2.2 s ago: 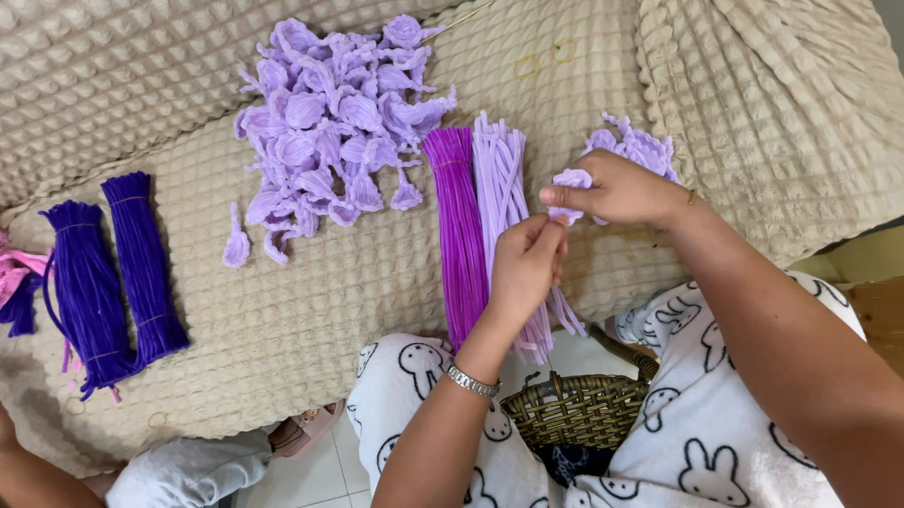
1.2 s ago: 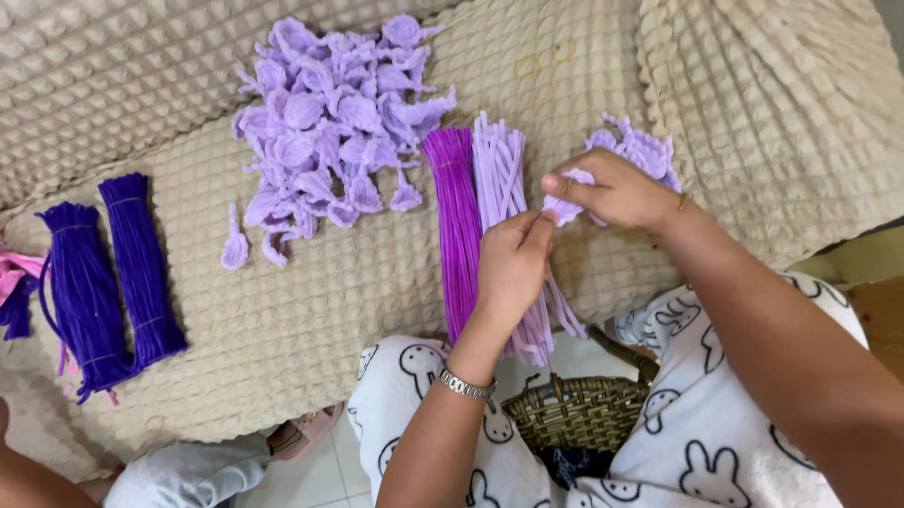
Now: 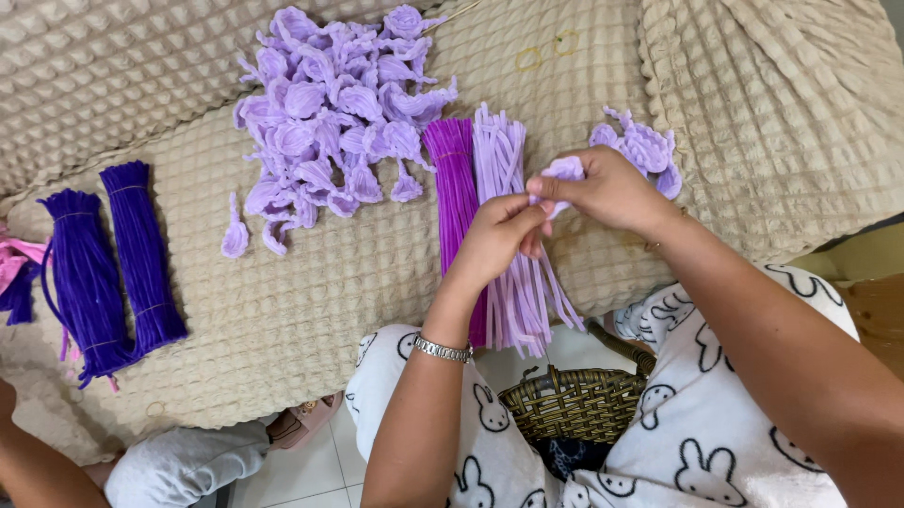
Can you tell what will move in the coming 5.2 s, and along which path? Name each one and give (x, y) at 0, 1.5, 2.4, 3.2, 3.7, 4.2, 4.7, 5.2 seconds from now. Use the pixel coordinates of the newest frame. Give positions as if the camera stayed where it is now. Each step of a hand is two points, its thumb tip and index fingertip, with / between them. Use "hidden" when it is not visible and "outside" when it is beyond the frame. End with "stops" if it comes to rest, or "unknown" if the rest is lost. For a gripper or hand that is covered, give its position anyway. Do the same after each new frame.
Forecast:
lavender pipe-cleaner petal: (561, 178) (419, 169) hidden hidden hidden hidden hidden hidden
lavender pipe-cleaner petal: hidden hidden (548, 206) (543, 200) (555, 202) (570, 213) (406, 132) (406, 127)
lavender pipe-cleaner petal: hidden hidden hidden hidden hidden hidden (660, 177) (587, 159)
left hand: (546, 207)/(549, 228) (462, 176)/(444, 178) (553, 223)/(563, 247) (539, 213)/(551, 258) (550, 231)/(556, 268) (573, 242)/(568, 283) (393, 153)/(376, 168) (475, 166)/(503, 181)
right hand: (520, 189)/(532, 199) (605, 209)/(623, 208) (548, 207)/(553, 206) (535, 190)/(574, 213) (531, 211)/(534, 216) (536, 199)/(533, 211) (632, 174)/(661, 148) (601, 159)/(591, 152)

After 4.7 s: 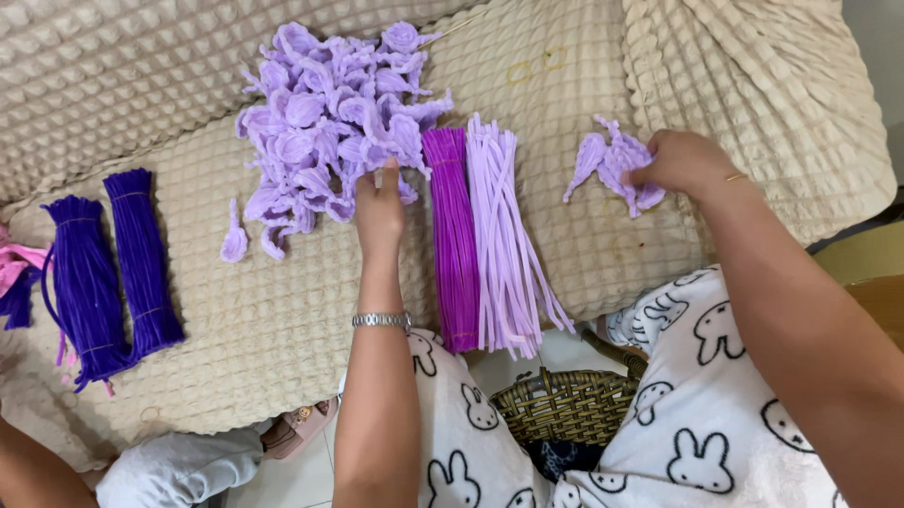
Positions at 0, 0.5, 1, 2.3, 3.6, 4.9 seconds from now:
lavender pipe-cleaner petal: (648, 183) (577, 165) (547, 187) (542, 211) (543, 218) (563, 219)
left hand: (392, 159)/(375, 174) (470, 171)/(498, 187) (534, 207)/(527, 198) (533, 233)/(541, 253) (530, 235)/(534, 257) (553, 244)/(554, 259)
right hand: (622, 181)/(650, 156) (590, 165)/(581, 158) (529, 205)/(530, 178) (529, 214)/(534, 217) (531, 217)/(557, 231) (546, 207)/(569, 227)

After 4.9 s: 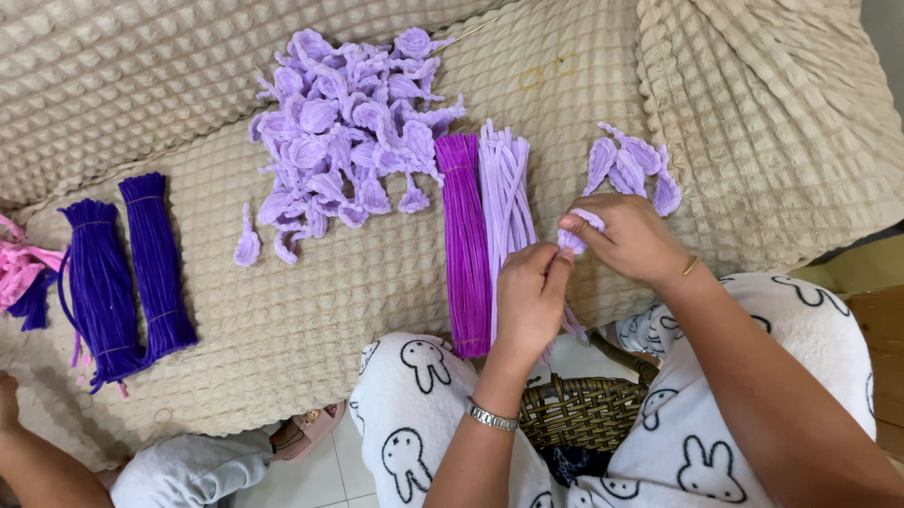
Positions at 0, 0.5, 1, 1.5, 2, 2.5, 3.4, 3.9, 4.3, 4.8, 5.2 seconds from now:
lavender pipe-cleaner petal: (578, 230) (566, 234) (405, 153) (394, 211) stops
lavender pipe-cleaner petal: (600, 159) (600, 159) (600, 159) (593, 158) (582, 205) (556, 216) (565, 234) (568, 231) (582, 238) (567, 225) (579, 230)
left hand: (567, 254)/(568, 270) (552, 254)/(549, 265) (448, 173)/(377, 193) (523, 236)/(495, 220) (573, 239)/(585, 254) (547, 230)/(557, 261) (557, 249)/(561, 284) (563, 259)/(566, 288) (576, 266)/(570, 295) (552, 240)/(561, 273) (575, 242)/(578, 268)
right hand: (561, 218)/(584, 238) (561, 223)/(585, 244) (600, 166)/(609, 126) (584, 147)/(593, 133) (553, 212)/(577, 233) (546, 209)/(566, 227) (554, 206)/(534, 219) (545, 222)/(572, 236) (558, 208)/(585, 226) (550, 212)/(595, 231) (544, 217)/(583, 240)

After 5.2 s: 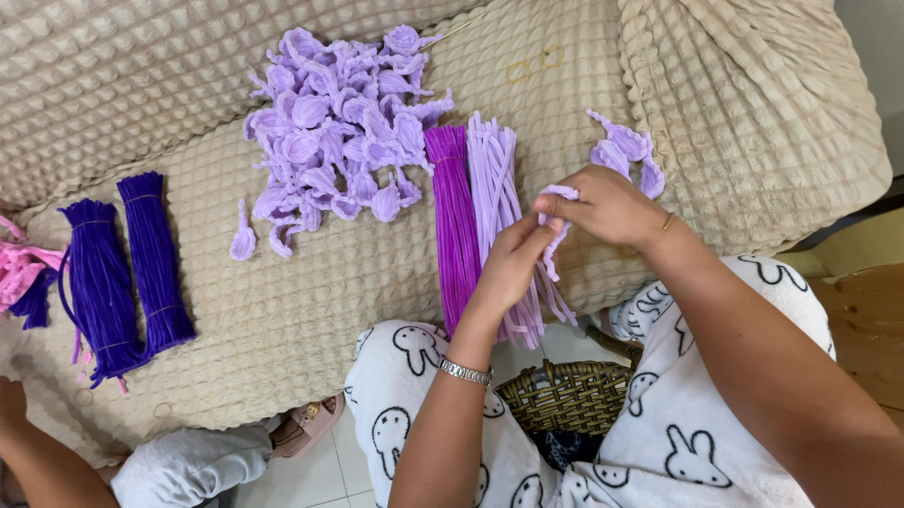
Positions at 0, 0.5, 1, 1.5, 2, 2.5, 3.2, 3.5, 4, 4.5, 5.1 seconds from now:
lavender pipe-cleaner petal: (557, 209) (559, 208) (533, 199) (542, 172) (407, 132) stops
lavender pipe-cleaner petal: (629, 141) (629, 141) (629, 141) (629, 141) (611, 127) (536, 207) (546, 249) (536, 251) (547, 249) (533, 239) (547, 216)
left hand: (558, 226)/(562, 251) (566, 233)/(560, 266) (527, 222)/(533, 250) (509, 211)/(518, 225) (421, 170)/(421, 188) (548, 229)/(549, 259) (565, 262)/(562, 288) (538, 262)/(545, 289) (545, 260)/(545, 265) (532, 247)/(537, 267) (552, 239)/(557, 261)
right hand: (528, 203)/(567, 225) (531, 195)/(559, 211) (529, 209)/(564, 231) (541, 192)/(533, 190) (618, 132)/(623, 120) (534, 219)/(521, 190) (515, 245)/(535, 281) (516, 240)/(498, 239) (525, 212)/(504, 236) (519, 232)/(531, 249) (524, 213)/(513, 217)

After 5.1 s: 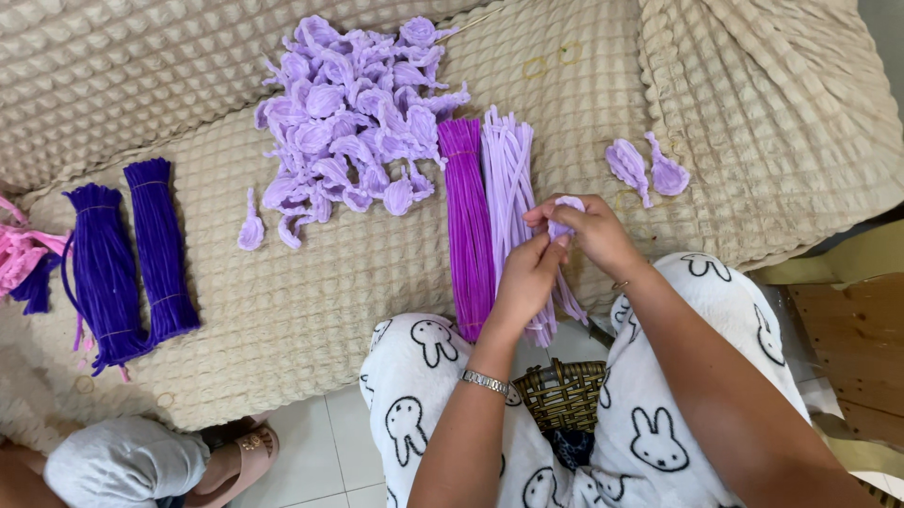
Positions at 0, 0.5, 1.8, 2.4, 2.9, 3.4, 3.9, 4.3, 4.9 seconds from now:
lavender pipe-cleaner petal: (565, 216) (554, 215) (542, 208) (537, 205) (541, 210) (535, 208) (543, 208) (545, 205) (538, 206)
left hand: (567, 240)/(570, 262) (548, 225)/(558, 238) (534, 228)/(544, 242) (539, 226)/(555, 240) (548, 226)/(561, 244) (539, 226)/(545, 246) (554, 232)/(546, 258) (543, 227)/(541, 230) (532, 222)/(534, 234)
right hand: (540, 213)/(528, 216) (530, 201)/(523, 216) (539, 232)/(537, 205) (552, 220)/(551, 209) (549, 220)/(551, 211) (555, 204)/(551, 202) (551, 207)/(550, 207) (551, 207)/(545, 207) (542, 222)/(540, 220)

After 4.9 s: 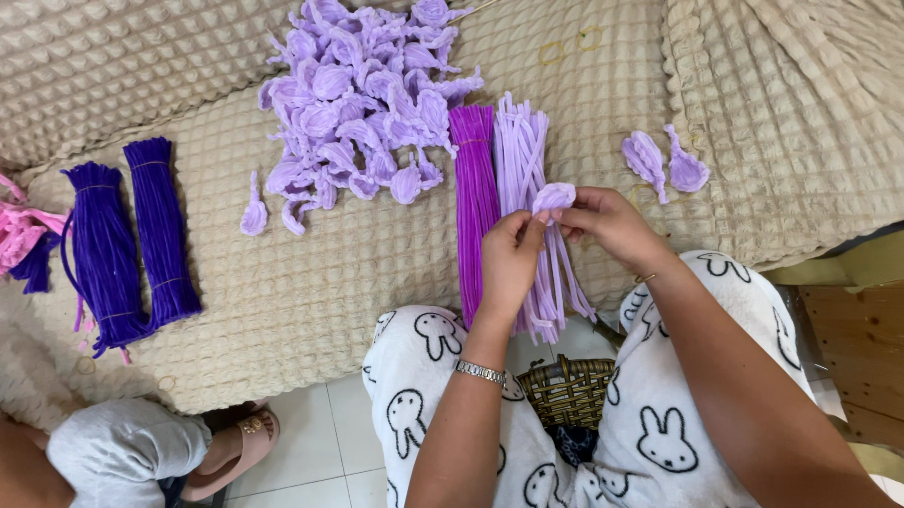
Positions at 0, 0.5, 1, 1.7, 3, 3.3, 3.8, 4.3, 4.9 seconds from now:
lavender pipe-cleaner petal: (552, 199) (555, 195) (556, 193) (561, 215) (579, 220) (575, 214) (568, 210) (545, 206) (545, 225)
left hand: (545, 215)/(547, 228) (544, 216)/(547, 230) (553, 220)/(551, 237) (556, 244)/(562, 256) (576, 246)/(580, 265) (564, 226)/(572, 251) (561, 222)/(573, 244) (542, 216)/(526, 189) (544, 223)/(539, 213)
right hand: (555, 215)/(553, 213) (559, 202)/(559, 207) (553, 203)/(554, 201) (540, 216)/(539, 223) (561, 204)/(551, 209) (549, 206)/(550, 200) (543, 210)/(538, 196) (559, 198)/(556, 189) (546, 216)/(545, 199)

